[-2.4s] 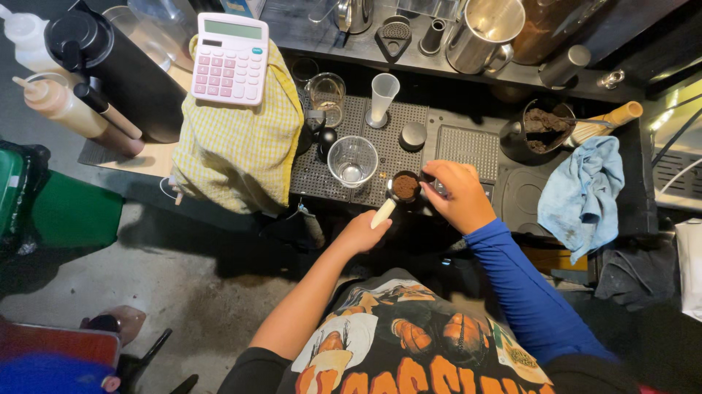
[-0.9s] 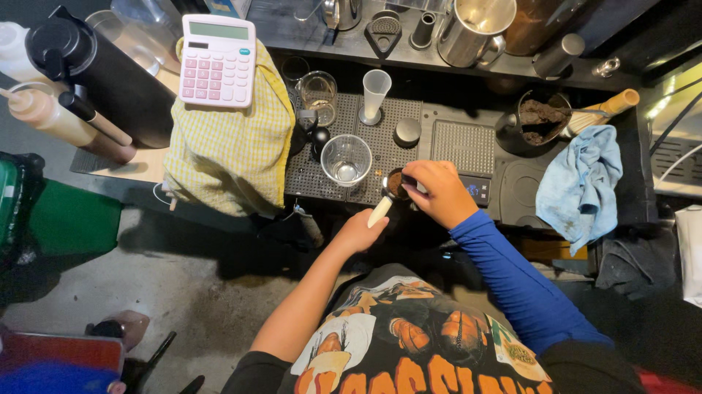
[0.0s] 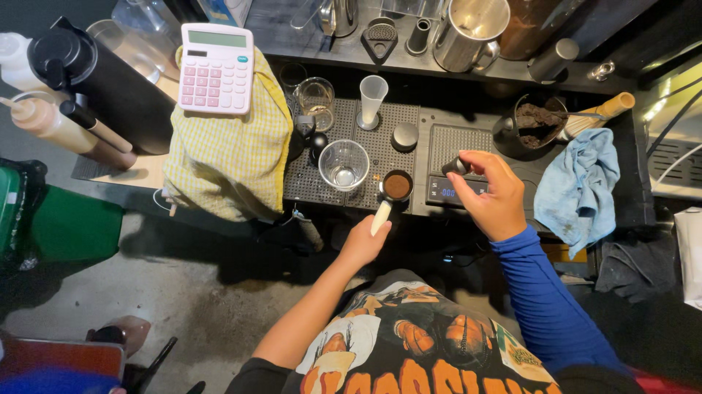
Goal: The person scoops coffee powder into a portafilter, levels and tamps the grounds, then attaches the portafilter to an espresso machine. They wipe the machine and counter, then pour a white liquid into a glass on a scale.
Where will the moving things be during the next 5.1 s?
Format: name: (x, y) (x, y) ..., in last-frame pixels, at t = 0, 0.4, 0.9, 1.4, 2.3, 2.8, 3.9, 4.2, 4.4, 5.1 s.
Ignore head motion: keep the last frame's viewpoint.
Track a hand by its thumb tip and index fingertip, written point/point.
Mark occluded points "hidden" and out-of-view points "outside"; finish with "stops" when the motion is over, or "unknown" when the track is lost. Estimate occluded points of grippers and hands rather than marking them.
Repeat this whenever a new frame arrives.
black needle stirring tool: (457, 166) (492, 59) (463, 12) (438, 15) (426, 18) stops
black dosing ring: (397, 186) (399, 189) (402, 191) (403, 191) (407, 168) (397, 111) stops
round coffee leveler: (405, 137) (405, 137) (405, 137) (405, 137) (405, 137) (405, 137) (401, 190) (401, 185) stops
right hand: (452, 174)/(463, 155) (473, 67)/(489, 46) (452, 22)/(465, 3) (435, 25)/(437, 8) (409, 186)/(409, 149) (394, 129)/(412, 104) (402, 205)/(393, 178) (396, 197)/(404, 178) (392, 200)/(396, 158) (392, 187)/(406, 157)

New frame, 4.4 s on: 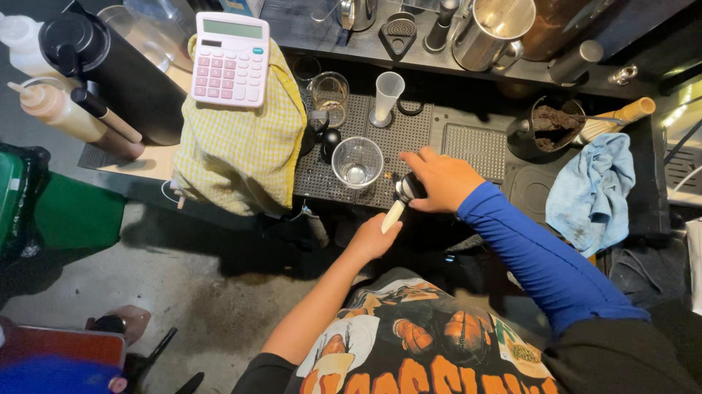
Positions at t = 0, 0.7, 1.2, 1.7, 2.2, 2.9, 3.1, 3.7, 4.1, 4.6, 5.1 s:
round coffee leveler: (412, 187) (411, 183) (413, 176) (398, 129) (415, 132) stops
black-handled tamper: (331, 142) (331, 142) (331, 142) (331, 142) (326, 140) (462, 185) (479, 206) (556, 217) (580, 202) (583, 198) (593, 196)
left hand: (399, 223)/(390, 226) (397, 224)/(388, 228) (397, 225)/(387, 228) (403, 224)/(393, 226) (406, 222)/(395, 220) (401, 224)/(392, 225) (395, 227)/(385, 230) (386, 228)/(377, 232) stops
right hand: (402, 199)/(407, 156) (402, 186)/(417, 156) (411, 189)/(413, 160) (385, 135)/(396, 115) (325, 141)/(344, 126) (481, 171)/(461, 185) (494, 192)/(457, 194) (545, 208)/(554, 209) (557, 196)/(577, 199) (557, 193)/(570, 194) (567, 186)/(577, 189)

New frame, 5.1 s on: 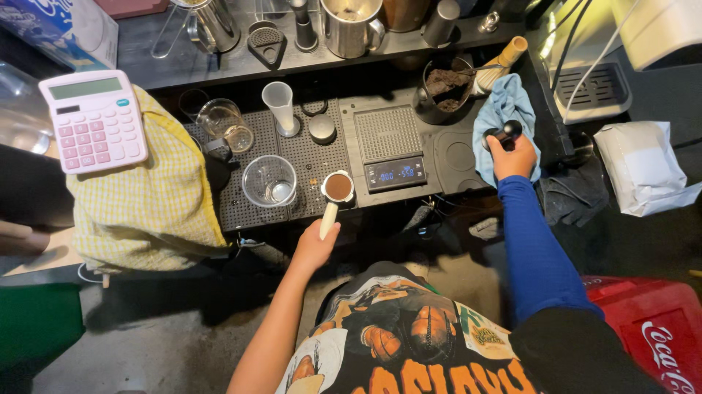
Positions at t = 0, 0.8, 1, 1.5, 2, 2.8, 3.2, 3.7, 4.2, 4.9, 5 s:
black-handled tamper: (506, 135) (351, 176) (349, 177) (348, 178) (364, 179) (357, 187) (355, 193) (351, 190) (336, 187) (326, 187) (326, 186)
left hand: (338, 225)/(333, 230) (347, 219)/(341, 225) (349, 220)/(344, 225) (359, 216)/(352, 223) (370, 213)/(376, 222) (371, 227)/(375, 236) (365, 230)/(371, 240) (359, 228)/(365, 237) (347, 222)/(354, 231) (341, 222)/(347, 231) (341, 223)/(347, 233)
right hand: (484, 132)/(495, 132) (351, 186)/(349, 168) (350, 188)/(348, 170) (348, 189)/(345, 167) (396, 179)/(383, 172) (378, 200)/(391, 180) (391, 210)/(388, 191) (360, 206)/(383, 190) (365, 191)/(346, 177) (351, 204)/(322, 172) (343, 213)/(328, 152)

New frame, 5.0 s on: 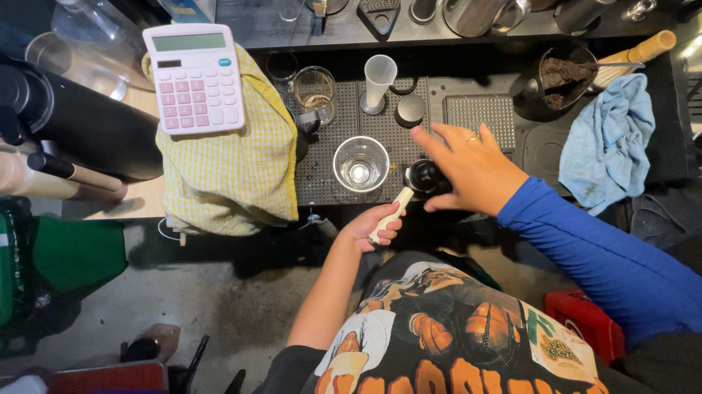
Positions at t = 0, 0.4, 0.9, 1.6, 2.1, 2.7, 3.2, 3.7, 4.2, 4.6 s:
portafilter with cream handle: (409, 189) (409, 189) (412, 189) (417, 192) (395, 186) stops
black-handled tamper: (424, 176) (425, 174) (391, 129) (358, 114) stops
round metal puck screen: hidden hidden hidden hidden hidden hidden hidden hidden outside (409, 190)
left hand: (396, 204)/(400, 215) (392, 209)/(398, 219) (389, 213)/(395, 224) (355, 212)/(367, 218) (285, 234)/(283, 234) (447, 199)/(443, 218) (357, 226)/(356, 216) (293, 245)/(304, 236) (328, 221)/(326, 212) (380, 211)/(383, 213)
right hand: (425, 203)/(425, 137) (426, 202)/(432, 144) (397, 144)/(395, 116) (491, 204)/(499, 208) (524, 206)/(535, 215) (541, 223)/(544, 226) (498, 143)/(488, 129) outside outside (424, 183)/(413, 170)

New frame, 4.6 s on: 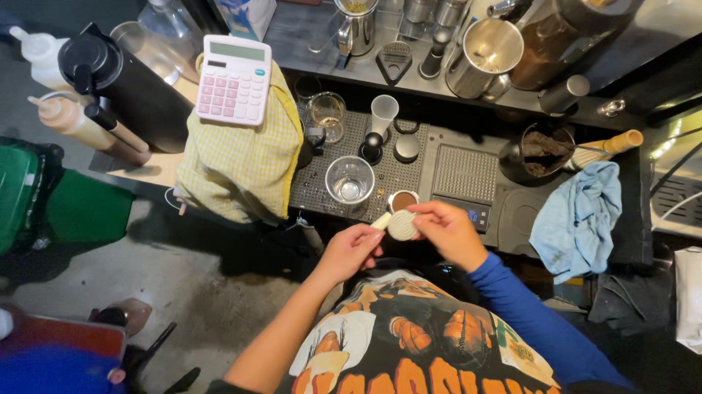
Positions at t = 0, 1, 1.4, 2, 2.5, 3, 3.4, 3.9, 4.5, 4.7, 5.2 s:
portafilter with cream handle: (393, 212) (387, 215) (387, 214) (390, 213) (389, 213) (393, 212) (434, 213) outside (676, 201) (673, 202) (669, 204)
round metal puck screen: (404, 225) (397, 205) (399, 202) (402, 199) (403, 198) (402, 194) (432, 184) (668, 235) hidden hidden hidden
left hand: (374, 239)/(376, 242) (368, 252)/(354, 232) (367, 245)/(358, 230) (369, 241)/(361, 228) (372, 240)/(363, 226) (374, 240)/(368, 232) (393, 247)/(389, 233) (634, 302)/(625, 267) outside outside outside
right hand: (418, 222)/(411, 208) (398, 222)/(404, 196) (398, 219)/(406, 194) (401, 217)/(410, 190) (393, 225)/(400, 201) (414, 264)/(414, 262) (429, 227)/(427, 256) (604, 257)/(585, 250) (646, 173)/(631, 176) (647, 152)/(626, 154) (641, 159)/(621, 157)

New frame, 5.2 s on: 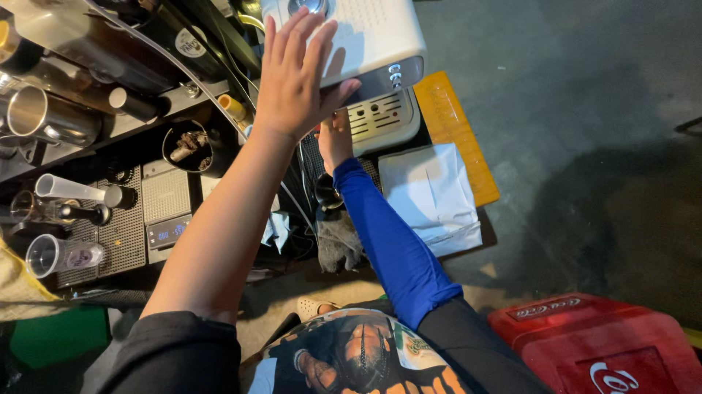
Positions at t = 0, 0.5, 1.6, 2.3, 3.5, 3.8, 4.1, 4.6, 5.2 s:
portafilter with cream handle: (330, 126) (323, 131) (389, 118) hidden hidden hidden hidden hidden hidden
small glass measuring cup: (38, 209) (38, 209) (38, 209) (38, 209) (29, 211) (64, 264) (172, 269) (201, 327) (157, 241)
left hand: (357, 83)/(331, 21) (355, 95)/(349, 39) (383, 81)/(373, 26) (157, 191)/(196, 159) (77, 305)/(89, 290) (95, 276)/(26, 247) (178, 287)/(160, 255) (210, 342)/(177, 316) (132, 326)/(83, 280)
right hand: (322, 91)/(317, 96) (334, 98)/(327, 103) (390, 141)/(393, 139) (211, 244)/(195, 209) (61, 226)/outside (74, 286)/(20, 229) (184, 276)/(182, 232) (219, 332)/(199, 301) (163, 259)/(150, 225)

